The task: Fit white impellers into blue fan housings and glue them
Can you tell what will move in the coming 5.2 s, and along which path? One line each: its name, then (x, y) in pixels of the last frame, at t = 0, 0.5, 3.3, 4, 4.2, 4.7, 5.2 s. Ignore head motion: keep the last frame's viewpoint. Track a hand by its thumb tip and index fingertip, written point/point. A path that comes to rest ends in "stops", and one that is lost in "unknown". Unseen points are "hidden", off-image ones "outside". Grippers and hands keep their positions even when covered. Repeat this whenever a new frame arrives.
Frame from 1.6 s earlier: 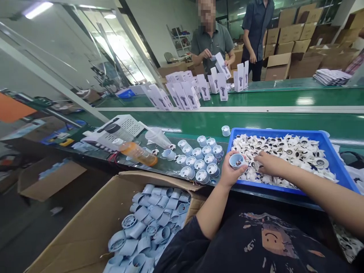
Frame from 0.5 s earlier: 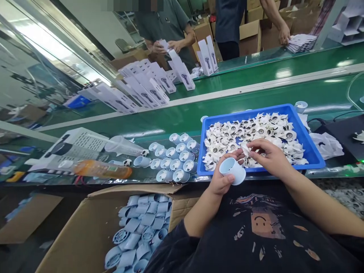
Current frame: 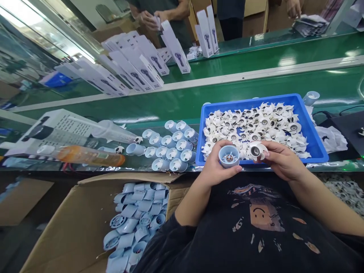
light blue fan housing: (229, 157) (241, 164) hidden hidden hidden hidden hidden
white impeller: (257, 151) (244, 159) hidden hidden hidden hidden hidden
light blue fan housing: hidden hidden (247, 126) (292, 168) (294, 170) (266, 156) (207, 137)
left hand: (241, 169)/(231, 145) (249, 170)/(249, 153) (251, 133)/(245, 101) (295, 174)/(299, 164) (297, 176)/(298, 167) (263, 165)/(270, 143) (217, 139)/(208, 128)
right hand: (262, 152)/(254, 151) (245, 163)/(242, 161) outside unknown

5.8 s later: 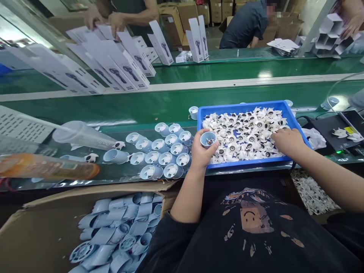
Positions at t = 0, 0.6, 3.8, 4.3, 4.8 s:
translucent glue dispenser with green lid: hidden (354, 141) (354, 141) (354, 141) outside
light blue fan housing: (208, 140) (233, 152) hidden hidden hidden
left hand: (219, 142)/(208, 131) (241, 162)/(232, 140) (151, 207)/(141, 204) unknown
right hand: (274, 142)/(276, 140) (268, 146)/(258, 142) unknown

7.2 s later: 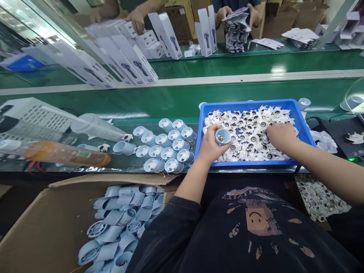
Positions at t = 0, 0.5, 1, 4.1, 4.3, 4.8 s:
translucent glue dispenser with green lid: (355, 133) (355, 133) hidden outside outside outside
light blue fan housing: (222, 137) (249, 161) (246, 161) hidden hidden hidden
white impeller: hidden (261, 155) (247, 160) hidden hidden hidden
light blue fan housing: hidden hidden hidden (291, 166) (301, 170) (295, 167)
left hand: (231, 143)/(220, 129) (258, 170)/(254, 149) (255, 164)/(254, 151) (311, 182)/(302, 158) (322, 183)/(309, 164) (308, 182)/(303, 155)

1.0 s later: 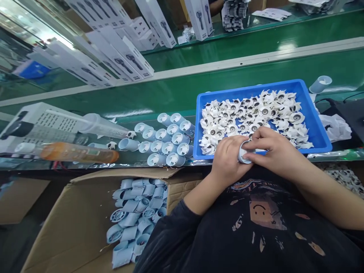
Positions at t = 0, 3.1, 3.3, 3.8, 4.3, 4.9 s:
light blue fan housing: hidden (294, 156) (305, 161) (299, 158) (230, 135) (231, 133)
left hand: (254, 155)/(253, 142) (316, 173)/(307, 147) (329, 175)/(315, 154) (313, 173)/(309, 143) (241, 140)/(232, 126) (241, 140)/(229, 125)

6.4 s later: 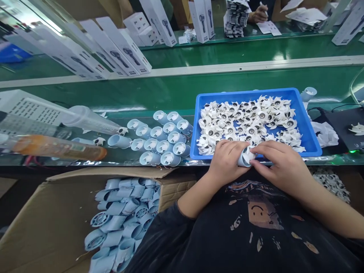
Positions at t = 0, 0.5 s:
right hand: (253, 158)/(250, 152) (242, 156)/(241, 154)

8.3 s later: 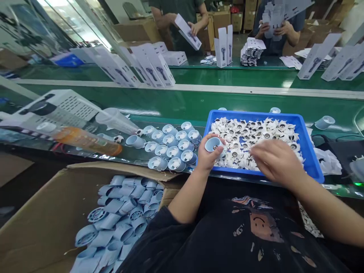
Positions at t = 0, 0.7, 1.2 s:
light blue fan housing: (213, 146) (211, 150) (236, 167)
white impeller: hidden (237, 133) (238, 165)
left hand: (222, 147)/(215, 137) (220, 154)/(213, 138) (242, 167)/(243, 155)

